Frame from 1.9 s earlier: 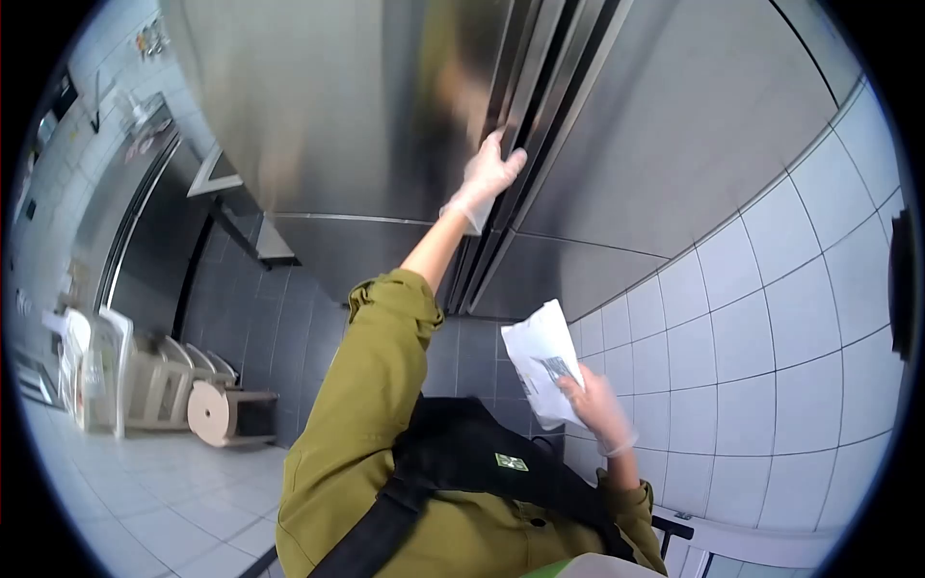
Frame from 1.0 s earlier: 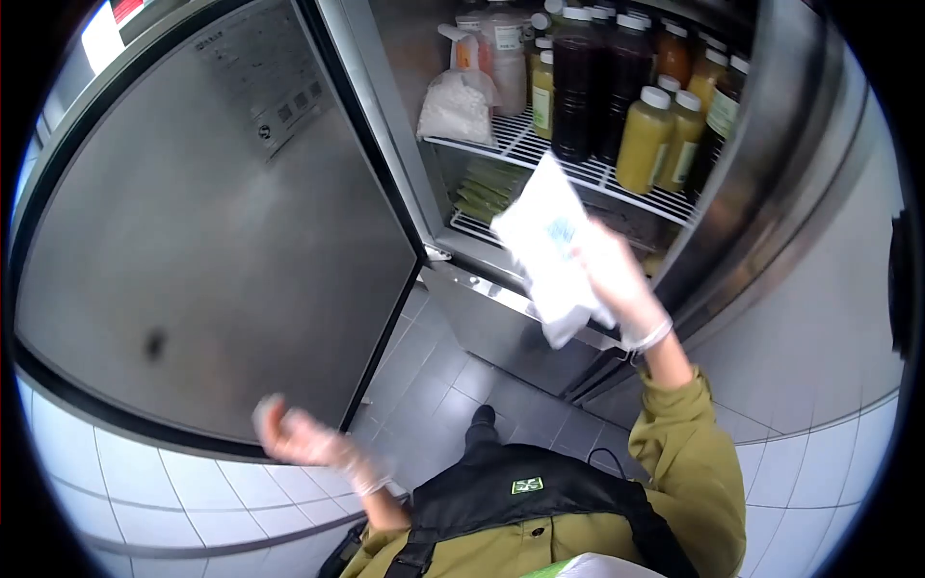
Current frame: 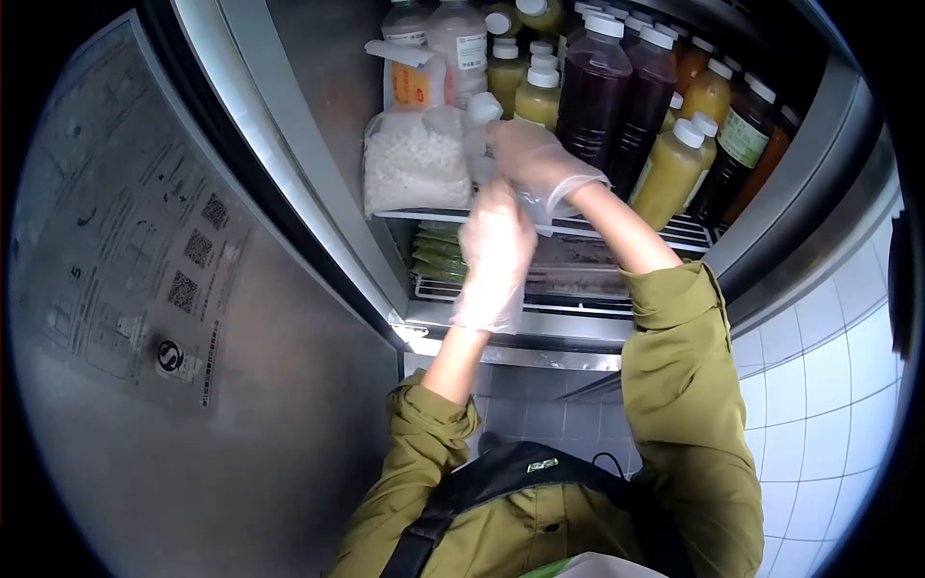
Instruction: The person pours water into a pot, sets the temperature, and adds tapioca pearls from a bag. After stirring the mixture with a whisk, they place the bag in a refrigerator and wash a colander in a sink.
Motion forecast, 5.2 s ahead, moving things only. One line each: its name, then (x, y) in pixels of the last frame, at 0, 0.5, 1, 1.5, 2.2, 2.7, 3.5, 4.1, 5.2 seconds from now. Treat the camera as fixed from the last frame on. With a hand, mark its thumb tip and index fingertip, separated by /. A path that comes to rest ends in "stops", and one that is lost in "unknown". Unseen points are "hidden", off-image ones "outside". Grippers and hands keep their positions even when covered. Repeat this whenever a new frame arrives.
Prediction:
stainless steel refrigerator door: (181, 361) (181, 361) (181, 361) (181, 361) (810, 462) hidden hidden hidden hidden
white plastic bag of tapioca pearls: (494, 150) (517, 182) (518, 165) (553, 200) hidden hidden hidden hidden hidden
left hand: (514, 205)/(504, 173) (497, 124)/(494, 121) (505, 125)/(506, 112) outside (788, 507)/(782, 493) unknown
right hand: (500, 152)/(497, 137) (530, 152)/(534, 146) (515, 179)/(515, 159) (573, 253)/(579, 212) (719, 481)/(713, 482) outside unknown

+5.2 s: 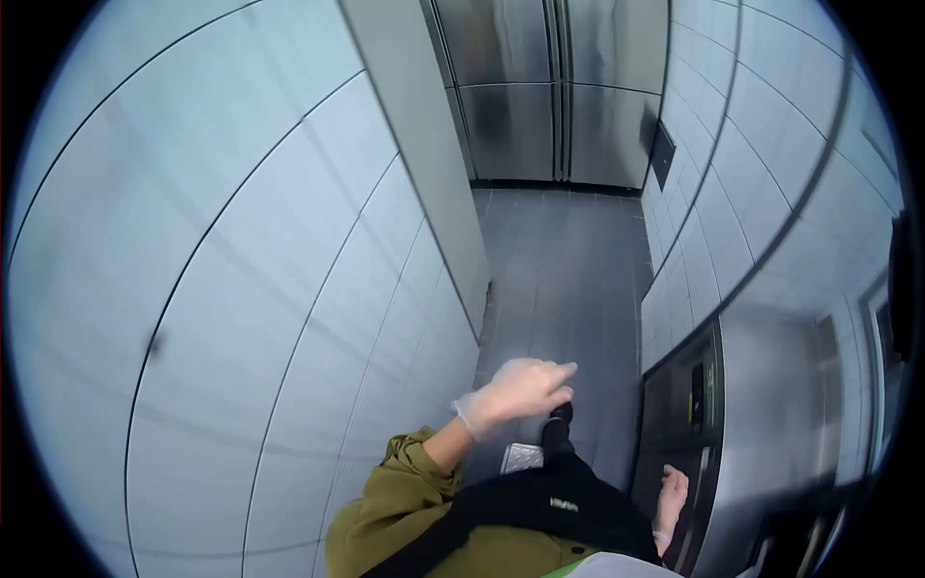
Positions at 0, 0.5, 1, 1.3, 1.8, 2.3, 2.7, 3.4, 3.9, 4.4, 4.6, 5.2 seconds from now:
left hand: (567, 394)/(568, 368) (520, 154)/(513, 158) (474, 67)/(472, 67) (396, 93)/(392, 96) (308, 114)/(305, 119) (226, 103)/(221, 101) (193, 118)/(189, 116) (168, 151)/(167, 151) (197, 146)/(198, 148) (218, 141)/(219, 145) (219, 144)/(219, 147) (228, 133)/(229, 135)
right hand: (674, 467)/(667, 463) (609, 131)/(606, 129) (536, 89)/(535, 92) (425, 72)/(422, 74) (337, 101)/(335, 104) (242, 86)/(241, 83) (207, 103)/(206, 100) (185, 145)/(184, 145) (192, 153)/(192, 154) (199, 152)/(200, 154) (198, 149)/(201, 151) (198, 143)/(200, 144)

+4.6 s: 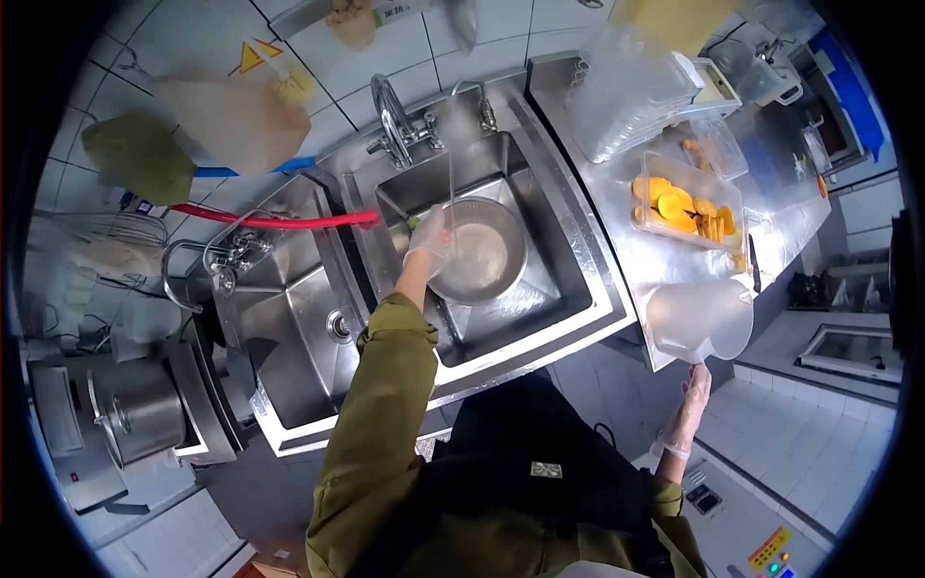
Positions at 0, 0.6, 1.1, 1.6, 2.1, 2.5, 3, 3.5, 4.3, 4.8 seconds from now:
translucent plastic pitcher: (699, 321) (678, 316) (497, 241) (444, 188) (440, 199) (443, 195) (450, 198) stops
left hand: (446, 211)/(451, 227) (490, 122)/(486, 134) (496, 129)/(492, 132) (489, 119)/(492, 132) (481, 123)/(487, 135) (479, 123)/(487, 136) (485, 129)/(483, 135) (490, 130)/(474, 132) stops
right hand: (700, 378)/(698, 361) (696, 359)/(685, 342) (509, 246)/(503, 249) (482, 222)/(472, 216) (477, 239)/(466, 226) (480, 241)/(468, 226) (474, 233)/(473, 233) (472, 220)/(471, 233) stops

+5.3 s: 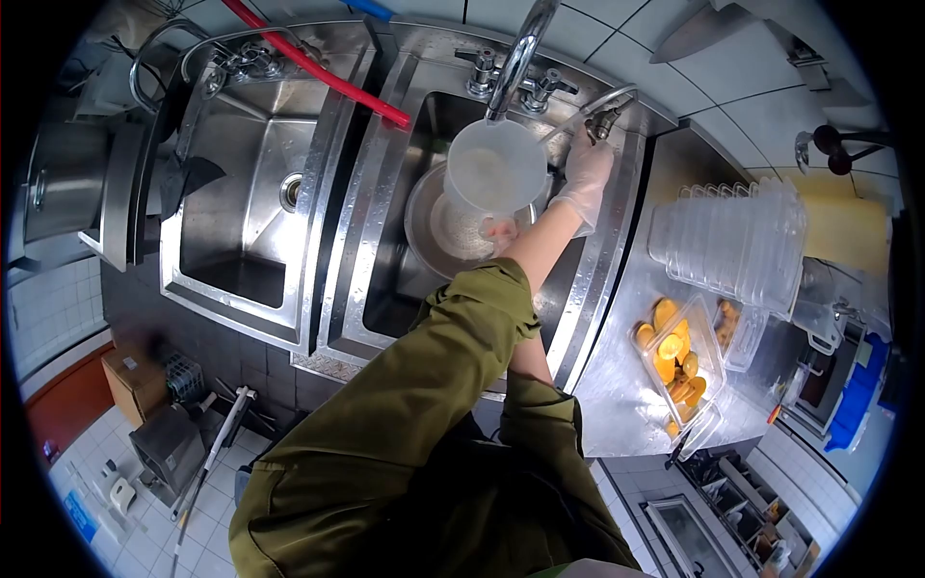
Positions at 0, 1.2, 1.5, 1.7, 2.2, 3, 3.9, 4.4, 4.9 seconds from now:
translucent plastic pitcher: (496, 169) (574, 294) (619, 437) (621, 462) (610, 461) (619, 453) (604, 446) stops
stainless steel colander: (461, 223) (461, 223) (461, 223) (489, 236) (501, 258) (515, 300) (478, 294) (468, 290) (496, 308)
left hand: (601, 144)/(590, 123) (542, 330)/(559, 314) (433, 258)/(432, 257) (435, 256)/(432, 259) (430, 274)/(429, 261) (391, 278)/(390, 270) (354, 294)/(356, 284) (342, 293)/(342, 282) (371, 304)/(374, 296)
right hand: (496, 230)/(488, 236) (579, 372)/(563, 352) (613, 505)/(605, 485) (603, 527)/(603, 508) (602, 528)/(591, 521) (613, 517)/(600, 488) (602, 505)/(582, 481) (598, 506)/(573, 484) (595, 509)/(572, 486)

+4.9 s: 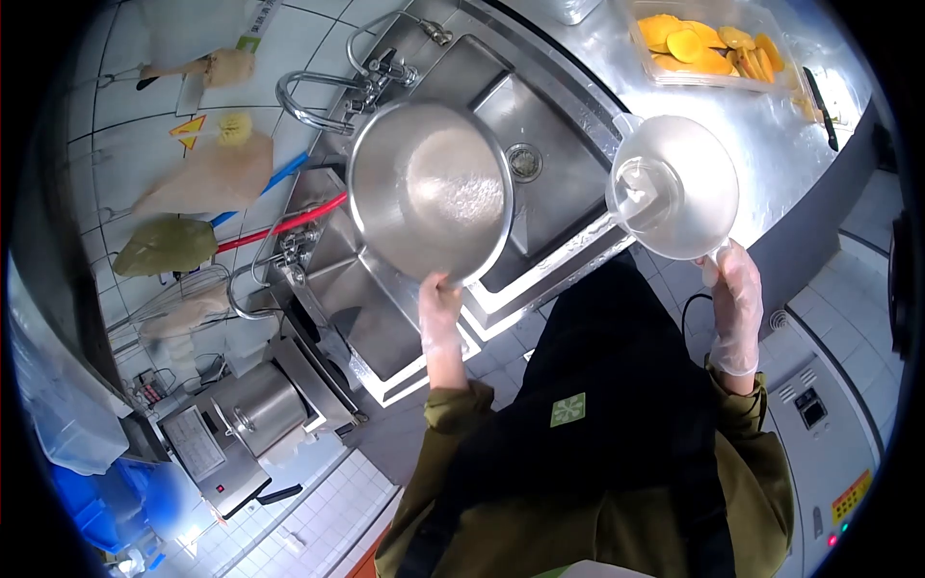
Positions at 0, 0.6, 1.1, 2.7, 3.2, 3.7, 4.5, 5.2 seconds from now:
translucent plastic pitcher: (673, 186) (675, 186) (673, 183) (639, 173) (629, 171) (616, 163) (551, 170) (511, 199)
stainless steel colander: (429, 194) (462, 179) (469, 193) (486, 177) (484, 164) (470, 164) (406, 202) (385, 226)
left hand: (449, 273)/(447, 268) (474, 267)/(471, 256) (482, 274)/(475, 259) (496, 246)/(490, 233) (486, 241)/(480, 232) (471, 237)/(464, 233) (396, 276)/(396, 272) (367, 310)/(357, 297)
right hand: (739, 256)/(705, 254) (745, 252)/(712, 249) (743, 248)/(710, 245) (718, 231)/(691, 217) (711, 215)/(686, 217) (693, 210)/(670, 208) (609, 194)/(614, 215) (535, 212)/(541, 215)

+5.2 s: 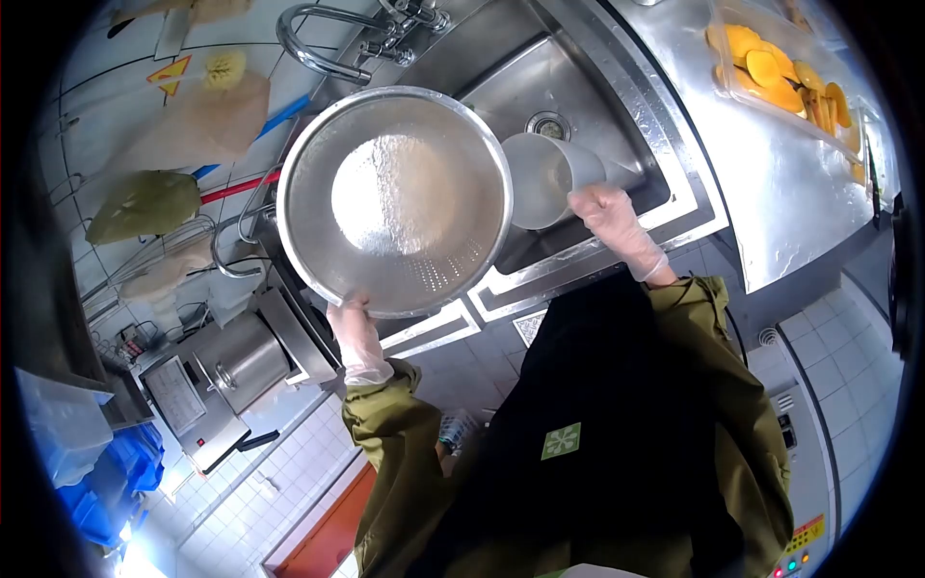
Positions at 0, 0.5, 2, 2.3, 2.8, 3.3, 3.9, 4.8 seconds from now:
stainless steel colander: (395, 201) (401, 191) (408, 177) (409, 174) (409, 173) (408, 175) (409, 170) (415, 165)
left hand: (362, 291)/(351, 272) (358, 278)/(350, 266) (351, 267)/(339, 254) (355, 268)/(339, 254) (353, 260)/(338, 246) (350, 264)/(332, 250) (348, 256)/(334, 244) (356, 256)/(336, 240)
right hand: (573, 202)/(578, 205) (563, 210)/(571, 214) (554, 210)/(556, 209) (553, 214)/(551, 211) (551, 213)/(556, 214) (548, 212)/(562, 220) (550, 210)/(552, 207) (552, 207)/(551, 202)

